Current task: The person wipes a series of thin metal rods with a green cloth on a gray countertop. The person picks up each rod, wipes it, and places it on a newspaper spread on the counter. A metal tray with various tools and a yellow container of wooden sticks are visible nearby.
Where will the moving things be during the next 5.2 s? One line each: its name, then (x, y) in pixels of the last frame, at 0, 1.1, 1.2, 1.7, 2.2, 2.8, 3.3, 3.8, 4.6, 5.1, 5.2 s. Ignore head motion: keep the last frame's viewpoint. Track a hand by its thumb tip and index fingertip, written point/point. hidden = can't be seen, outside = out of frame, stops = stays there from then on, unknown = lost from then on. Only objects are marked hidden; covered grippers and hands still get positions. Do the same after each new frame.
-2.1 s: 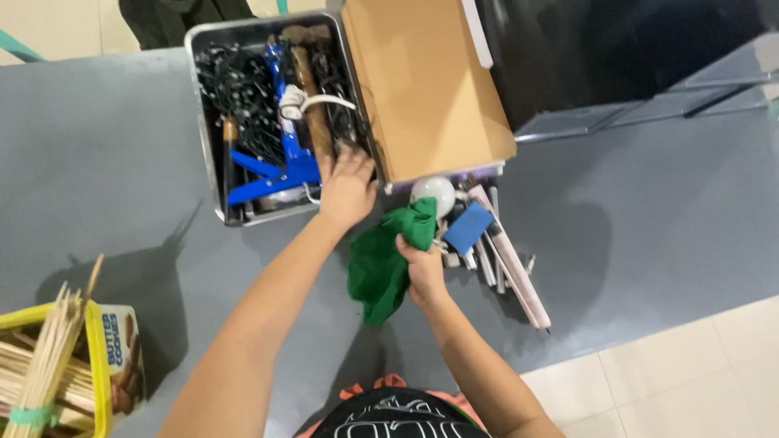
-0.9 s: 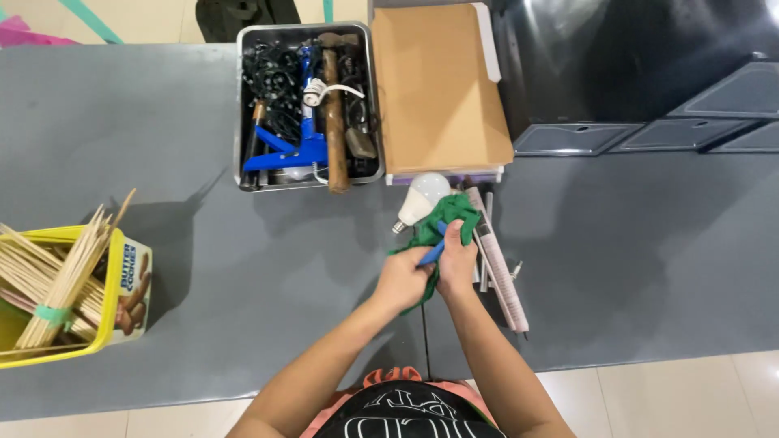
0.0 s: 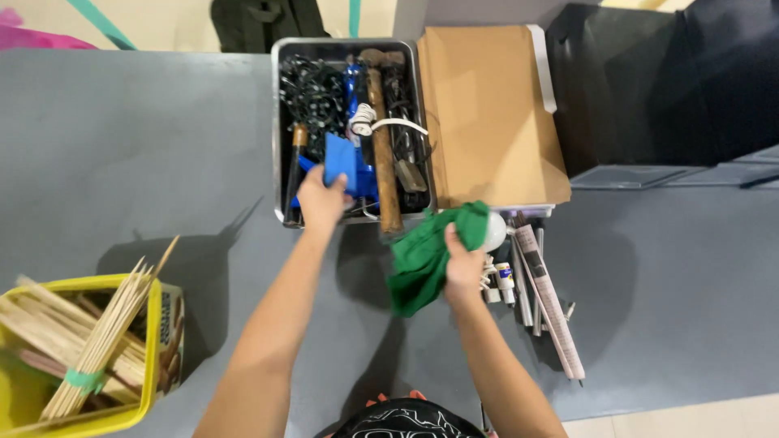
green cloth: (428, 255) (503, 338) (515, 329) (511, 287) (447, 285) (426, 238) (399, 226) (435, 297) (542, 317) (494, 285) (474, 284)
flat blue plastic scraper: (341, 162) (349, 149) stops
white rope bundle: (487, 273) (474, 267) (482, 263) (528, 321) (467, 281) (403, 242) (342, 107) (353, 115) stops
small white glue bottle: (505, 282) (505, 282) (505, 282) (505, 282) (505, 282) (505, 282) (505, 282) (505, 282) (517, 295) (489, 312) (481, 304)
left hand: (344, 175)/(336, 172) (467, 285)/(454, 278) (473, 282)/(462, 278) (512, 340)/(495, 339) (453, 311)/(456, 310) (398, 279)/(392, 268) (343, 128)/(329, 125) (423, 268)/(428, 261) (513, 310)/(500, 301) (485, 332)/(475, 335) (467, 319)/(468, 329)
right hand: (452, 226)/(454, 217) (537, 319)/(523, 312) (553, 307)/(535, 297) (554, 267)/(521, 264) (506, 260)/(473, 257) (448, 214)/(434, 212) (438, 199)/(425, 196) (451, 267)/(437, 268) (559, 304)/(544, 292) (515, 263)/(501, 259) (505, 261)/(479, 258)

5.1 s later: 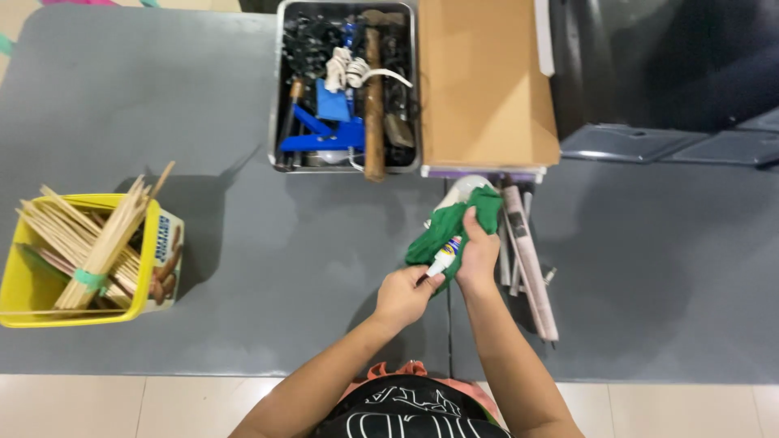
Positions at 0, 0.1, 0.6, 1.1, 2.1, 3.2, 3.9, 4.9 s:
green cloth: (453, 231) (431, 228) (361, 223) (341, 226) (480, 277) (391, 202) (364, 211) (414, 299)
small white glue bottle: (444, 255) (435, 246) (306, 161) (293, 148) (308, 142) stops
silver padlock: (455, 237) (455, 237) (455, 237) (455, 237) (468, 245) (378, 231) (335, 164) (348, 89)
bunch of silvery white rods: (504, 253) (504, 253) (504, 253) (504, 253) (504, 253) (504, 253) (504, 253) (470, 221)
left hand: (442, 278)/(435, 283) (424, 263)/(428, 276) (310, 175)/(299, 186) (323, 157)/(306, 174) (468, 257)/(466, 253) (370, 235)/(385, 229) (347, 174)/(343, 164) (479, 232)/(469, 234)
right hand: (473, 209)/(463, 207) (461, 204)/(439, 203) (389, 186)/(382, 190) (362, 197)/(353, 202) (511, 251)/(491, 246) (392, 196)/(396, 189) (376, 196)/(378, 188) (430, 267)/(425, 264)

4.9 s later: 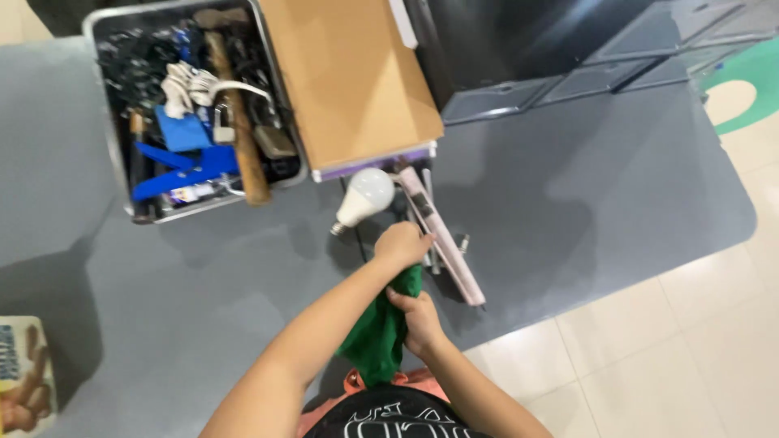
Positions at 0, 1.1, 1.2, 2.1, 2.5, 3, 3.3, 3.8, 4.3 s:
green cloth: (382, 331) (457, 266) (435, 238) (328, 244) (319, 227) (313, 235) (333, 245) (409, 294) (414, 236)
bunch of silvery white rods: (417, 231) (463, 214) (474, 228) (285, 154) (254, 112) (246, 92) (257, 106) stops
white light bulb: (364, 197) (364, 197) (364, 197) (364, 197) (364, 197) (364, 197) (364, 197) (387, 200) (415, 270)
left hand: (428, 236)/(418, 239) (430, 247)/(425, 224) (439, 274)/(435, 249) (297, 184)/(282, 179) (290, 147)/(284, 133) (286, 147)/(287, 134) (288, 141)/(283, 115) (393, 222)/(382, 162) (417, 285)/(380, 234)
right hand: (390, 292)/(384, 288) (474, 241)/(449, 237) (454, 224)/(446, 219) (330, 229)/(327, 222) (325, 206)/(323, 202) (327, 217)/(322, 215) (352, 228)/(341, 225) (434, 271)/(423, 267) (404, 253)/(400, 235)

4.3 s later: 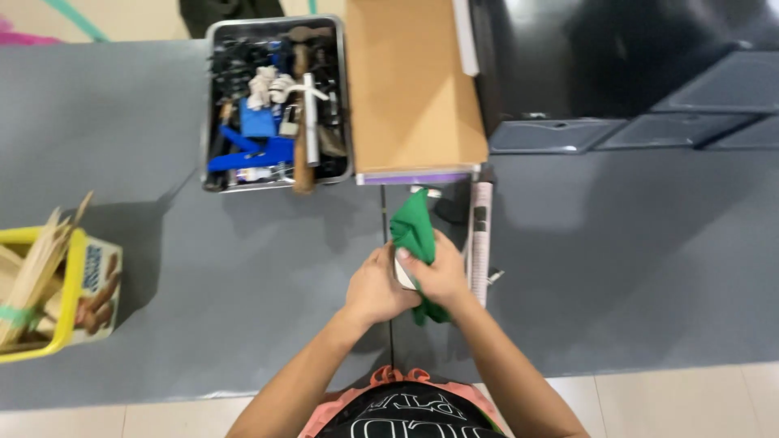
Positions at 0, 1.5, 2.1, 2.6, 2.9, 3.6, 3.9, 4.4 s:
green cloth: (416, 241) (324, 227) (354, 278) (414, 306) (429, 291) (353, 270) (335, 280) (378, 318)
white light bulb: (405, 268) (297, 68) (293, 55) stops
small white tube with red label: (428, 192) (428, 192) (428, 192) (409, 178) (413, 210) (287, 197) (251, 165) hidden
left hand: (414, 290)/(388, 235) (315, 75)/(286, 56) (322, 197)/(325, 197) (422, 198)/(430, 182) (412, 223)/(416, 210) (290, 214)/(294, 200) (275, 183)/(281, 174) (405, 253)/(400, 247)
right hand: (403, 254)/(404, 237) (335, 209)/(326, 214) (370, 246)/(361, 251) (435, 277)/(426, 278) (450, 260)/(441, 255) (372, 223)/(360, 231) (359, 233)/(341, 241) (410, 274)/(391, 278)

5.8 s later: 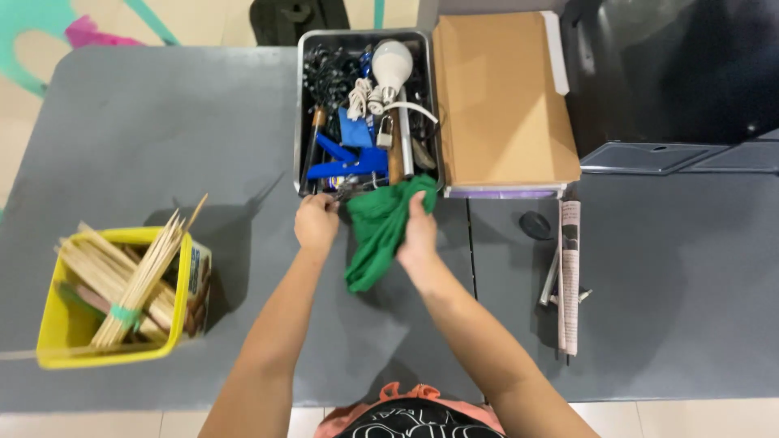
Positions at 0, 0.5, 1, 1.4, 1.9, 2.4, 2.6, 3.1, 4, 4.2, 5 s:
green cloth: (382, 226) (439, 310) (495, 332) (512, 311) (491, 271) (426, 301) (427, 314) (412, 282) (532, 312) (535, 299) (404, 224)
black oval piece: (536, 225) (536, 225) (510, 220) (520, 274) (500, 288) (366, 197) (337, 186) hidden hidden hidden hidden
left hand: (335, 203)/(331, 200) (412, 237)/(415, 230) (497, 233)/(512, 215) (507, 272)/(505, 266) (482, 278)/(484, 277) (363, 207)/(356, 188) (345, 202)/(346, 182) (363, 212)/(361, 184) (495, 237)/(495, 233) (505, 261)/(506, 258) (380, 197)/(381, 194)
right hand: (422, 192)/(405, 191) (480, 273)/(455, 273) (535, 302)/(512, 301) (542, 274)/(527, 269) (503, 264)/(498, 255) (455, 264)/(441, 265) (455, 279)/(440, 279) (442, 245)/(426, 248) (570, 282)/(546, 280) (557, 266)/(542, 265) (411, 191)/(408, 189)

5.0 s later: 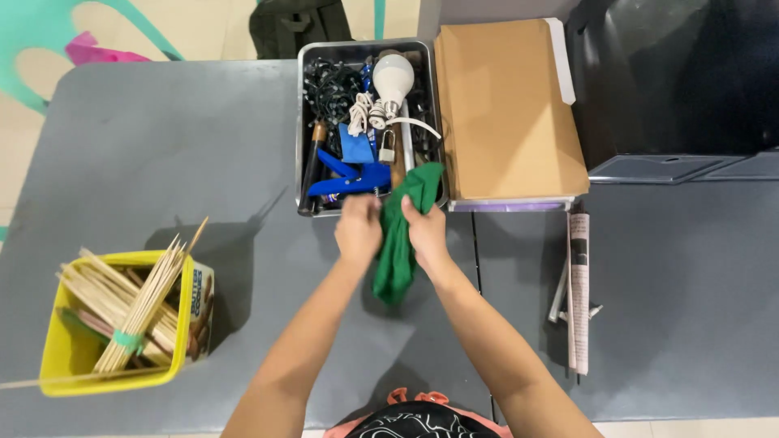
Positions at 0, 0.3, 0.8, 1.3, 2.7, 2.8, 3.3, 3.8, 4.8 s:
green cloth: (400, 231) (396, 221) (523, 307) (530, 315) (384, 183) (371, 161) (408, 219) (420, 236) (349, 150)
single pale gray rod: (560, 294) (560, 294) (543, 269) (527, 246) (365, 111) (349, 95) (342, 91) (319, 71) (326, 64)
left hand: (375, 206)/(375, 203) (360, 176)/(358, 172) (493, 269)/(496, 254) (501, 268)/(495, 258) (370, 191)/(366, 182) (358, 161)/(352, 157) (349, 137)/(344, 134) (323, 117)/(316, 111) (324, 114)/(323, 107)
right hand: (405, 198)/(402, 196) (410, 187)/(405, 187) (546, 276)/(536, 273) (568, 285)/(542, 282) (377, 194)/(378, 182) (363, 168)/(363, 158) (418, 201)/(418, 192) (433, 217)/(431, 207) (355, 125)/(356, 120)

